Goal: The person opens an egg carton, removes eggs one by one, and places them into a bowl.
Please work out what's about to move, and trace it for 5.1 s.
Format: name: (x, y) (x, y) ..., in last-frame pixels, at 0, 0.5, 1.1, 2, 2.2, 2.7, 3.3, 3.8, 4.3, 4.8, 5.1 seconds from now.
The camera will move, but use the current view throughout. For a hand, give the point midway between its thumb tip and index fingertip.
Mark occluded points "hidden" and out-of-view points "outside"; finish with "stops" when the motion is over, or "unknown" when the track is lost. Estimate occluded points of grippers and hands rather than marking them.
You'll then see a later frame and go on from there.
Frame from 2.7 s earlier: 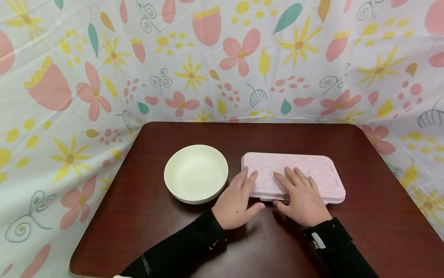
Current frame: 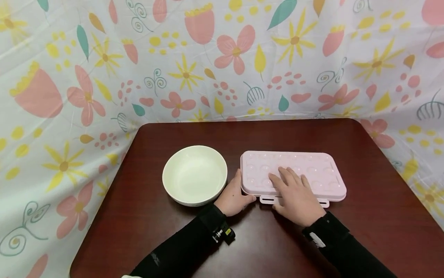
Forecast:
pink plastic egg carton with hinged lid: (293, 175) (295, 170) (295, 165) (293, 155) (293, 155) (292, 154) (293, 155) stops
right hand: (280, 189) (284, 177) (284, 155) (276, 124) (275, 121) (274, 120) (279, 121) (281, 123) (279, 127) (269, 156) (268, 159)

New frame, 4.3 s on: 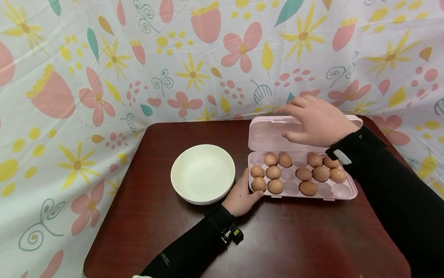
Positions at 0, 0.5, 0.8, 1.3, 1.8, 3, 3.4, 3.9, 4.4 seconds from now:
brown egg: (270, 158) (270, 158) (270, 158) (269, 161) (269, 160) (270, 160) (270, 160) (267, 160) (253, 163)
left hand: (263, 177) (266, 181) (269, 185) (254, 177) (251, 175) (256, 171) (256, 171) (259, 169) (260, 167)
right hand: (288, 125) (277, 155) (276, 158) (274, 159) (277, 163) (277, 160) (277, 159) (273, 158) (259, 159)

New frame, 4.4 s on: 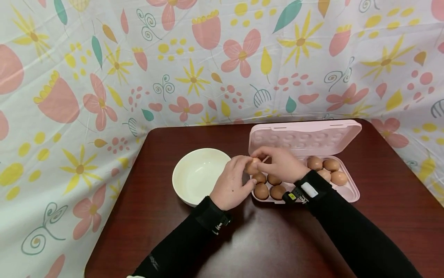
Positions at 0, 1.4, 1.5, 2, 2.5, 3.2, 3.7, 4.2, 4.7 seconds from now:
brown egg: (253, 166) (244, 173) (243, 173) (232, 177) (216, 185) (213, 190) (213, 192) (212, 193) hidden
left hand: (260, 170) (255, 172) (255, 173) (243, 176) (227, 184) (225, 189) (224, 190) (224, 188) (227, 182)
right hand: (258, 162) (251, 171) (252, 171) (256, 169) (259, 169) (262, 168) stops

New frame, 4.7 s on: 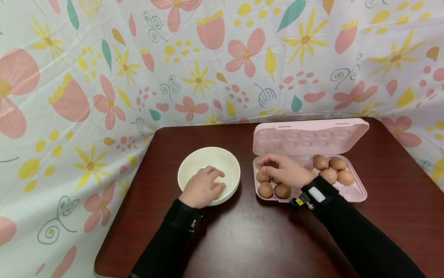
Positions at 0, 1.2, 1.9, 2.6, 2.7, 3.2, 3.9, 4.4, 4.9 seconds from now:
brown egg: hidden (288, 162) (287, 162) (282, 163) (280, 164) (266, 167) (257, 174) (253, 177) (245, 179)
left hand: (231, 181) (266, 180) (264, 182) (265, 180) (265, 180) (267, 173) (267, 173) (265, 176) (257, 179)
right hand: (267, 167) (290, 161) (290, 164) (288, 161) (286, 161) (272, 164) (267, 168) (265, 172) (260, 175)

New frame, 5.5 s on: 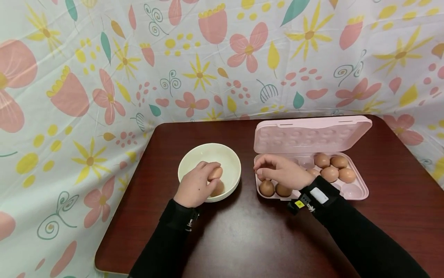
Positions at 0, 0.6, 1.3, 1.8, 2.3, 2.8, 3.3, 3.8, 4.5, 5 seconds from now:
brown egg: (215, 173) (210, 184) (213, 190) stops
brown egg: (322, 160) (322, 160) (322, 160) (322, 160) (322, 160) (322, 160) (323, 161) (321, 161) (321, 160) (303, 161)
left hand: (226, 173) (222, 185) (223, 183) (239, 174) (262, 184) (275, 196) (276, 197) (274, 198) (274, 198) (272, 194)
right hand: (264, 172) (264, 171) (262, 173) (266, 174) (289, 165) (318, 156) (325, 160) (324, 160) (323, 157) (306, 159)

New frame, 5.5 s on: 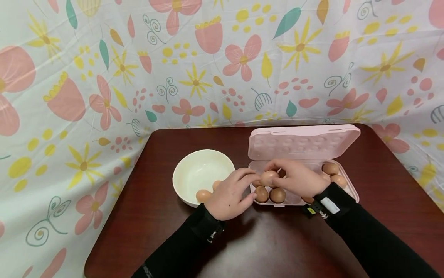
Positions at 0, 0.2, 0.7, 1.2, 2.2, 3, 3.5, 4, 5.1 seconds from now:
brown egg: (269, 178) (261, 180) (255, 182) (251, 185) (201, 178) (196, 191) (198, 196) stops
left hand: (265, 187) (265, 185) (266, 184) (263, 185) (211, 178) (206, 189) (210, 193) (211, 187) (266, 190)
right hand: (273, 177) (268, 179) (262, 179) (261, 182) (265, 184) (263, 182) (263, 184) (264, 184) (294, 173)

